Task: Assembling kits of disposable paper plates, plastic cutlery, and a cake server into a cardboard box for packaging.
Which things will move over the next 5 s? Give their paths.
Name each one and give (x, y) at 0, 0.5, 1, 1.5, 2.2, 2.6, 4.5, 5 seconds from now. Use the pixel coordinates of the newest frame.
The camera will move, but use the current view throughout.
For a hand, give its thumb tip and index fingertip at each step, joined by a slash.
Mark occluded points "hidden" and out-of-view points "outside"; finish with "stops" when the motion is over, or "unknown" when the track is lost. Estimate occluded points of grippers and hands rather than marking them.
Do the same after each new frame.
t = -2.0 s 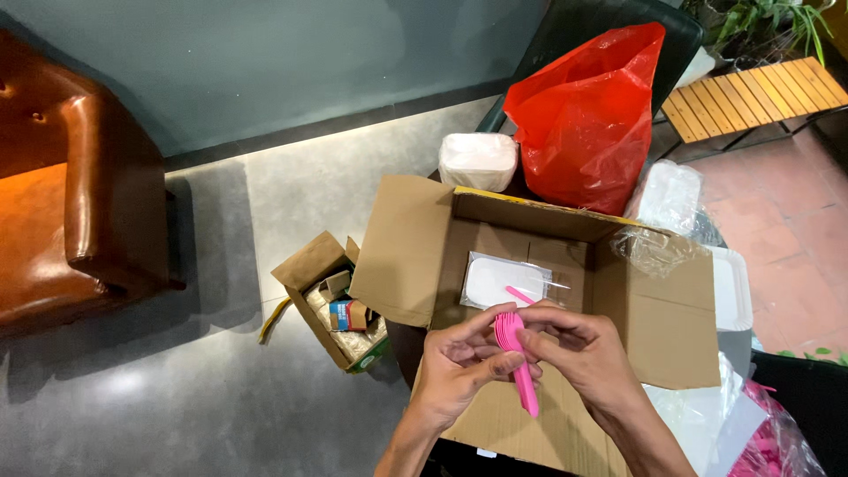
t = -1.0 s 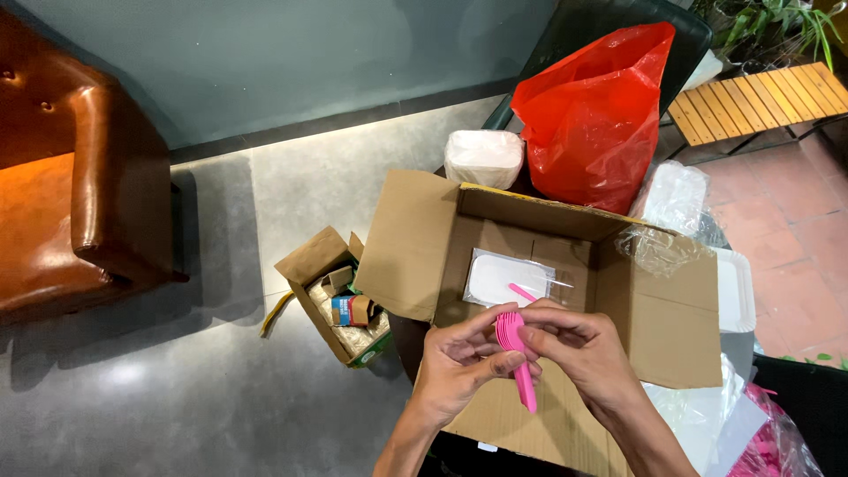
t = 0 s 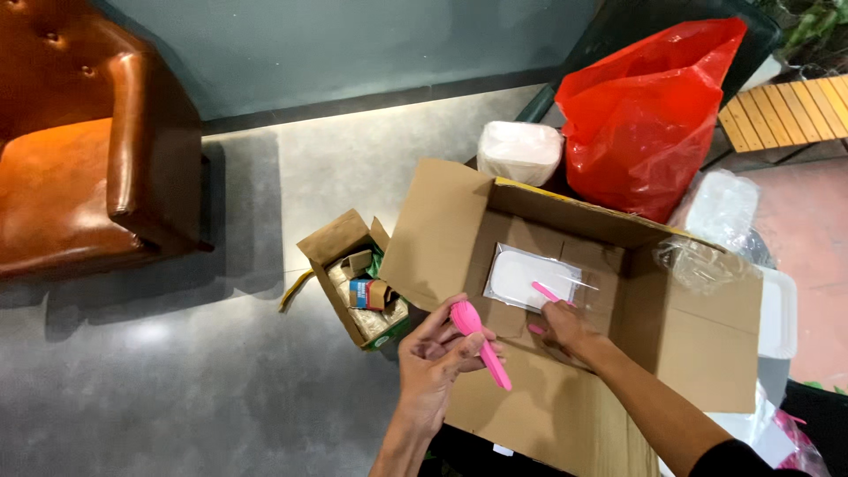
bunch of pink plastic forks: (481, 343) (501, 334) (513, 328) (464, 334) (503, 334) (578, 349) hidden hidden
single pink plastic fork: (546, 293) (546, 293) (546, 293) (539, 288) (526, 305) hidden hidden hidden
single pink plastic fork: (538, 330) (562, 296) hidden hidden hidden hidden hidden hidden
left hand: (479, 339)/(466, 296) (499, 328)/(489, 286) (511, 323)/(493, 286) (462, 327)/(447, 296) (502, 327)/(493, 296) (566, 347)/(555, 311) unknown
right hand: (539, 338)/(538, 291) (554, 310)/(548, 301) (567, 366)/(544, 324) (544, 278)/(537, 284) (548, 320)/(546, 312) (611, 381)/(608, 350) outside outside

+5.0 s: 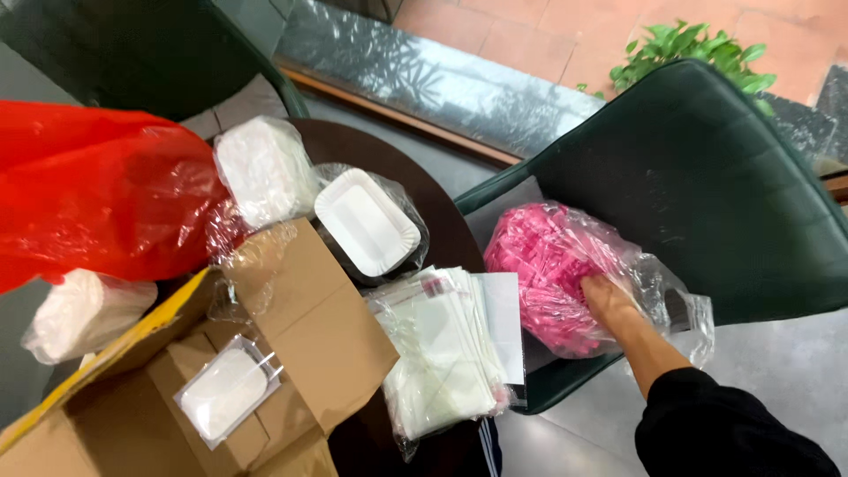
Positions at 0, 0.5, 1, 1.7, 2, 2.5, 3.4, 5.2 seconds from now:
extra pink plastic fork: hidden hidden (618, 286) (376, 445) outside outside hidden hidden
right hand: (588, 296)/(586, 292) (603, 282)/(602, 286) (614, 301)/(630, 302) (378, 450)/(380, 438) outside outside outside outside

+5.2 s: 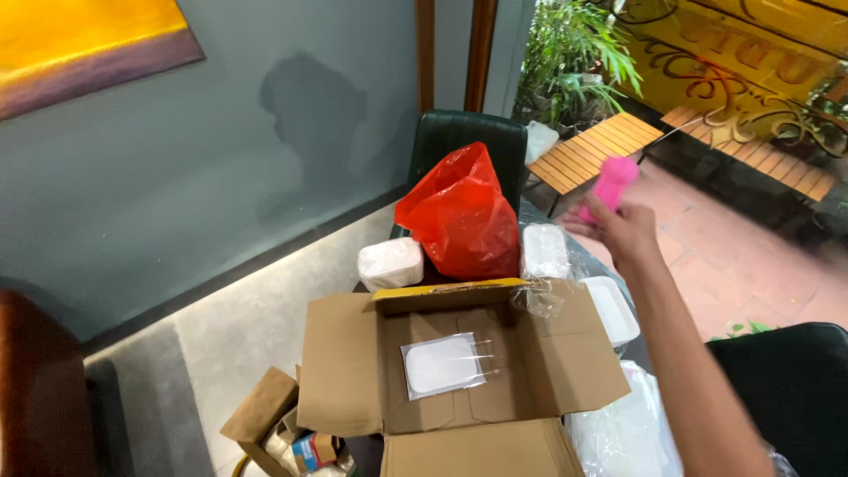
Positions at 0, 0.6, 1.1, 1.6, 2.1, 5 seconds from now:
bunch of pink plastic forks: (607, 189) (515, 320) (501, 275) (446, 189) (473, 278) hidden
left hand: outside/(690, 438) (525, 320)/(511, 289) (512, 288)/(509, 259) (459, 183)/(453, 167) (493, 264)/(458, 238) (456, 228)/(450, 225)
right hand: (580, 198)/(576, 209) (512, 347)/(504, 351) (478, 339)/(481, 298) unknown

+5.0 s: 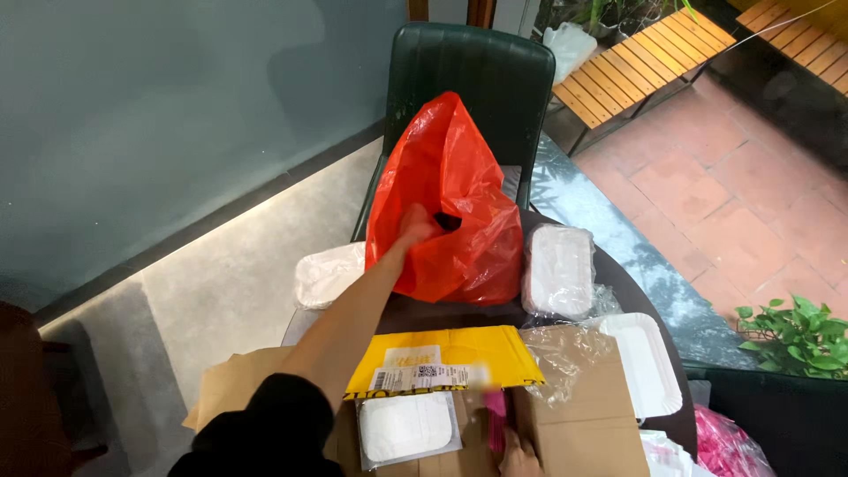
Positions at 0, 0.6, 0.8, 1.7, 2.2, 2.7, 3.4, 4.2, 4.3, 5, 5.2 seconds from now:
clear sleeve of white paper plates: (408, 425) (408, 425) (408, 425) (408, 425) (408, 425) (411, 441) (417, 471) outside outside outside outside
black plastic cake server: hidden hidden (401, 245) outside (436, 452) outside outside outside outside outside outside
left hand: (446, 229)/(438, 221) (423, 232)/(439, 233) (384, 233)/(402, 210) outside outside outside outside outside outside outside outside

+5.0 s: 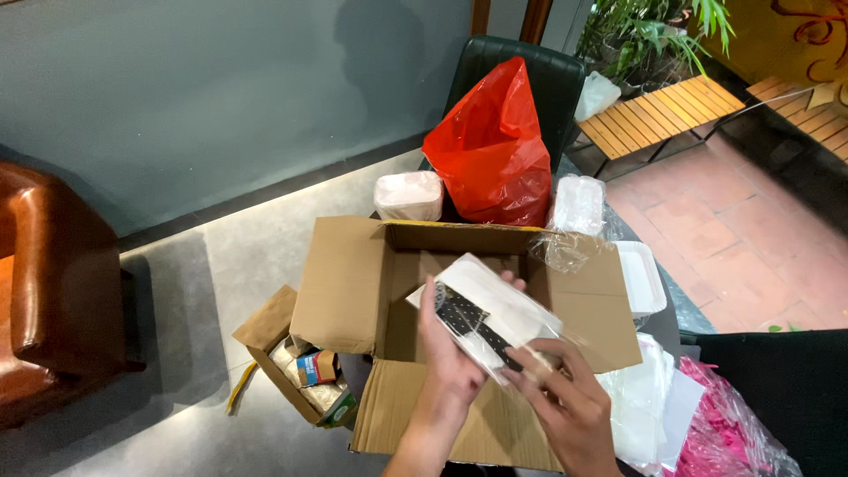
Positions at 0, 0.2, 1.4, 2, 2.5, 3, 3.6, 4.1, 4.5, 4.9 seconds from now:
bunch of pink plastic forks: hidden hidden (519, 305) (503, 312) (510, 308) (522, 350) (515, 341) (511, 323) (508, 317) (482, 314)
clear sleeve of white paper plates: (485, 315) (493, 318) (386, 359) (400, 343) (417, 313) (461, 309) (471, 316) (473, 316) (479, 320) (481, 321)
black plastic cake server: (474, 326) (475, 321) (360, 350) (373, 323) (395, 304) (444, 303) (455, 318) (462, 316) (468, 318) (462, 327)
left hand: (431, 277)/(490, 265) (444, 273)/(507, 272) (315, 327)/(361, 291) (334, 299)/(378, 271) (356, 277)/(402, 248) (408, 269)/(452, 254) (422, 280)/(466, 266) (431, 277)/(471, 263) (438, 278)/(480, 266) (435, 278)/(478, 266)
right hand: (510, 374)/(512, 349) (509, 376)/(506, 347) (507, 319)/(526, 314) (507, 321)/(510, 319) (501, 313)/(504, 308) (522, 368)/(518, 355) (515, 349)/(520, 348) (514, 342)/(515, 317) (522, 337)/(521, 322) (522, 350)/(527, 336)

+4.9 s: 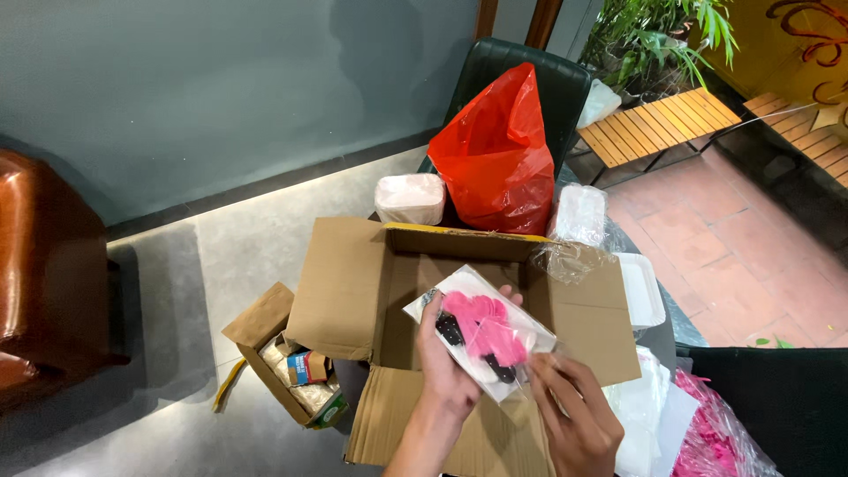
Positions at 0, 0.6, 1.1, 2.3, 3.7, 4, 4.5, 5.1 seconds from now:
clear sleeve of white paper plates: (480, 331) (487, 334) (490, 341) (494, 343) (488, 338) (492, 342) stops
black plastic cake server: (466, 343) (477, 347) (478, 351) (484, 357) (482, 354) (484, 355) (476, 344) (474, 346)
left hand: (440, 292)/(484, 280) (454, 289)/(502, 280) (461, 290)/(517, 293) (470, 294)/(522, 294) (469, 297)/(516, 294) (468, 295)/(522, 292) stops
right hand: (530, 371)/(536, 357) (524, 391)/(525, 369) (526, 403)/(518, 366) (538, 411)/(530, 392) (522, 406)/(511, 365) (530, 409)/(518, 372) (503, 413)/(501, 368) (518, 420)/(508, 384)

